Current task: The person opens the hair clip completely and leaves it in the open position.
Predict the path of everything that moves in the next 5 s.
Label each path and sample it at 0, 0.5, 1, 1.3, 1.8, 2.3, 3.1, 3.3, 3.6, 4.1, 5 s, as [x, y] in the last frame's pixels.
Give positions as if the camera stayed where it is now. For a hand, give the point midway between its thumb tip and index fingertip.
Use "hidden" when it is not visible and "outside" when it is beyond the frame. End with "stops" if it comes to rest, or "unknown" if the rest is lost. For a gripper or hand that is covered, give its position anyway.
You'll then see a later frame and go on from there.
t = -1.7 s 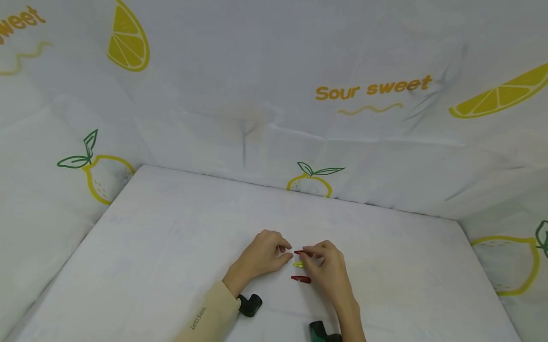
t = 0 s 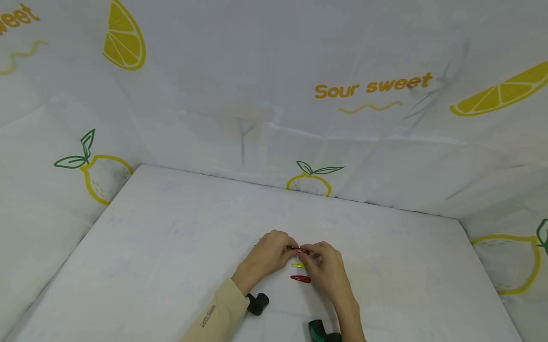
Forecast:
dark red snap hair clip: [300, 250] [296, 251] [288, 253] [285, 254] [284, 254] [282, 254] [285, 252] [285, 252] [286, 249] stops
left hand: [305, 252] [300, 253] [296, 255] [291, 256] [289, 256] [287, 256] [287, 256] [288, 255] [287, 252] stops
right hand: [306, 254] [302, 256] [296, 259] [293, 258] [292, 258] [291, 258] [293, 255] [296, 257] [297, 256] [299, 255] [301, 252]

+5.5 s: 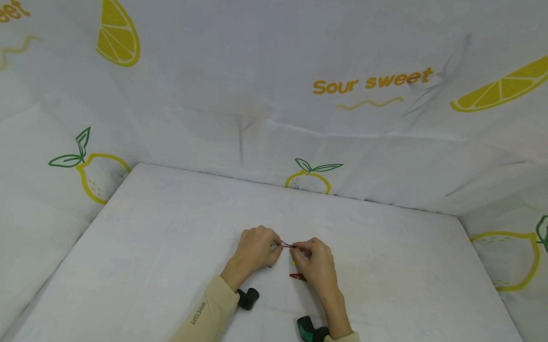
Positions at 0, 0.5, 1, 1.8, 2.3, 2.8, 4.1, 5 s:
yellow snap hair clip: [292, 263] [292, 263] [298, 262] [299, 262] [303, 262] [297, 257] [286, 256] [284, 254]
left hand: [287, 247] [292, 249] [301, 265] [305, 266] [305, 265] [303, 260] [292, 258] [291, 257]
right hand: [300, 251] [304, 254] [308, 265] [307, 267] [307, 267] [304, 263] [297, 261] [296, 260]

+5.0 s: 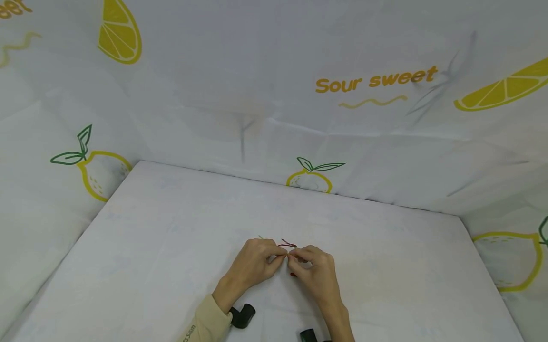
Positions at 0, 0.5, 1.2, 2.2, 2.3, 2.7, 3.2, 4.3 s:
left hand: [292, 256] [292, 254] [293, 255] [289, 254] [288, 254] [287, 254] [288, 254] [302, 273]
right hand: [297, 259] [297, 256] [299, 254] [301, 257] [301, 257] [300, 257] [300, 257] [307, 274]

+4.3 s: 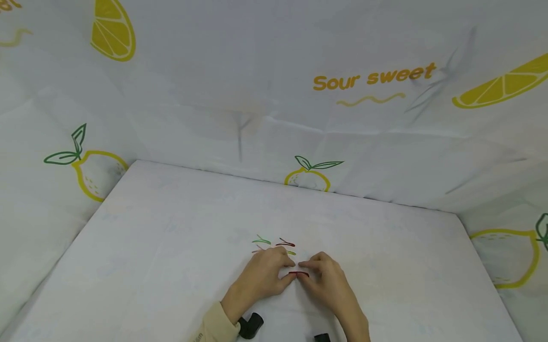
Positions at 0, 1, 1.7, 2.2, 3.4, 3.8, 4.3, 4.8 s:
red snap hair clip: [299, 274] [298, 274] [298, 273] [298, 264] [294, 262] [292, 260] stops
left hand: [301, 272] [304, 276] [304, 276] [302, 267] [300, 264] [298, 262] [296, 261] [290, 264]
right hand: [306, 273] [306, 279] [306, 278] [303, 270] [302, 266] [301, 265] [301, 262] [300, 267]

